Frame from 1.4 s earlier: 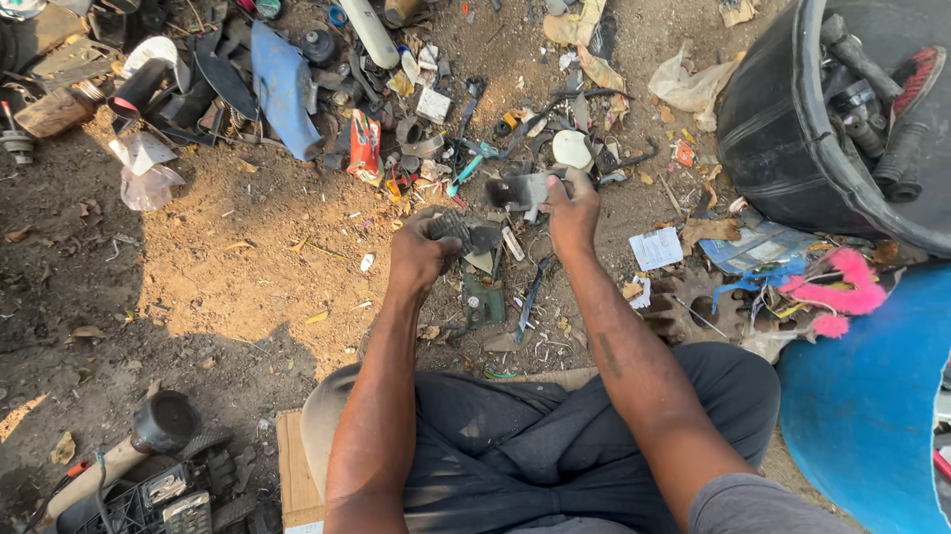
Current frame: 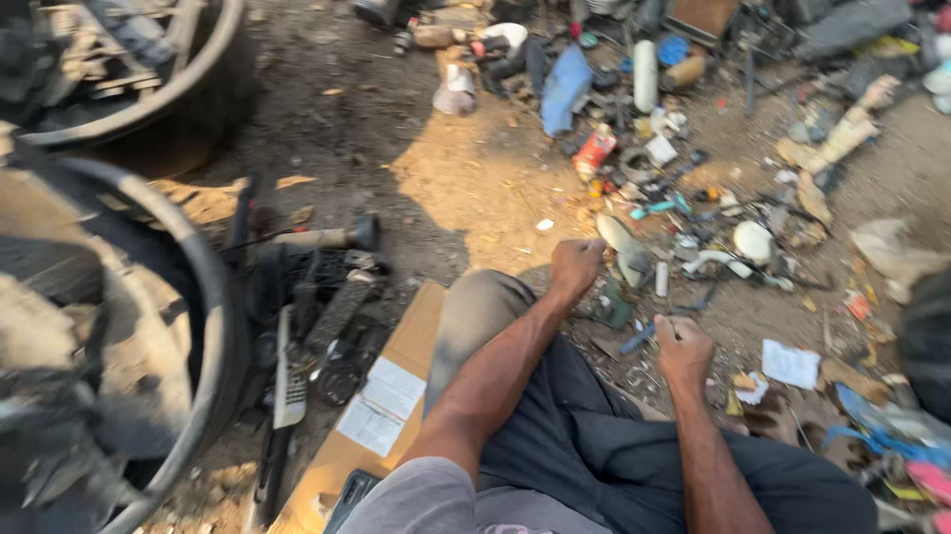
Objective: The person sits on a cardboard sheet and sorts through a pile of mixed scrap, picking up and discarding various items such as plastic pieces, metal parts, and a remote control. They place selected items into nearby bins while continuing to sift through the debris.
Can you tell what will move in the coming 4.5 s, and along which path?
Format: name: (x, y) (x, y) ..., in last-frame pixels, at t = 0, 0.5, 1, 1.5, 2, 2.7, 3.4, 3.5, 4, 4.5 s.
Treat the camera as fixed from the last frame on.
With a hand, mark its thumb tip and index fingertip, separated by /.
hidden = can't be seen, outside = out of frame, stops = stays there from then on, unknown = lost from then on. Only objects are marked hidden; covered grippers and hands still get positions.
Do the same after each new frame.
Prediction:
flat green board: (611, 307) (611, 307) (611, 307) (619, 300) (625, 294) (753, 309) hidden hidden hidden hidden
left hand: (611, 232)/(602, 249) (599, 238)/(579, 219) (605, 246)/(598, 245) (626, 245)/(631, 256) (226, 279)/(230, 261) (620, 279)/(611, 270) (619, 288)/(611, 282) (611, 285)/(604, 278) (623, 290)/(614, 280) (606, 265)/(604, 263)
right hand: (661, 314)/(664, 321) (640, 278)/(656, 262) (622, 275)/(642, 256) (622, 298)/(626, 284) (640, 311)/(625, 300) (804, 315)/(799, 292) (700, 305)/(700, 309) (662, 311)/(667, 313) (644, 301)/(661, 308) (631, 295)/(650, 277)

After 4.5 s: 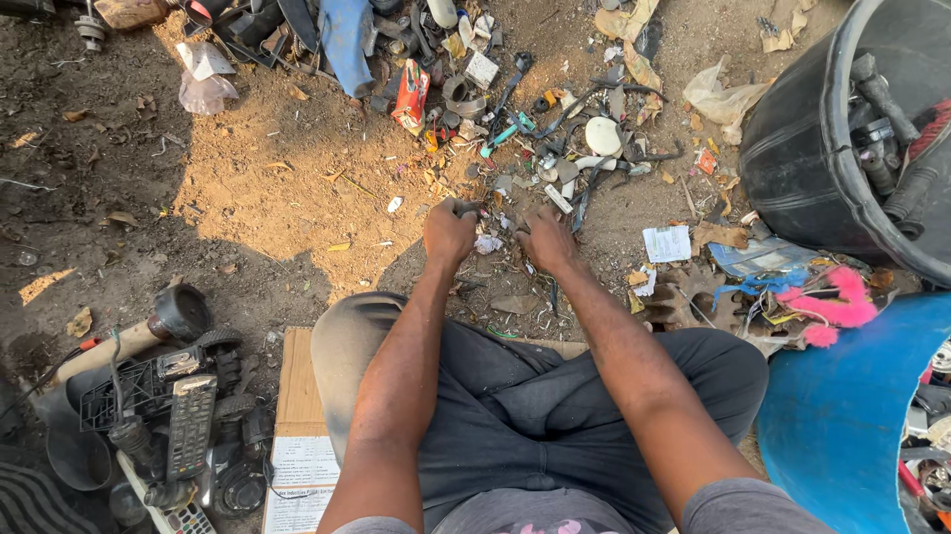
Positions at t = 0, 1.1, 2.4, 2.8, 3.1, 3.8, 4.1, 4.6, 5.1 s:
small white stick: (557, 197) (472, 228) (421, 222) (449, 225) (421, 229) (436, 229) (387, 214) (381, 223) (414, 220)
small black plastic block: hidden hidden (403, 185) (441, 184) (412, 190) (428, 184) (368, 174) (362, 187) (405, 178)
left hand: (471, 212)/(470, 209) (453, 190)/(461, 200) (385, 181)/(397, 177) (421, 174)/(430, 172) (391, 177)/(401, 174) (406, 171)/(417, 170) (347, 171)/(360, 168) (339, 181)/(352, 176) (384, 171)/(396, 167)
right hand: (508, 231)/(518, 205) (507, 181)/(519, 176) (451, 217)/(466, 203) (735, 137)/(769, 99) (457, 204)/(474, 168) (454, 287)/(449, 249) (558, 286)/(552, 278) (395, 193)/(383, 166) (583, 320)/(564, 290)

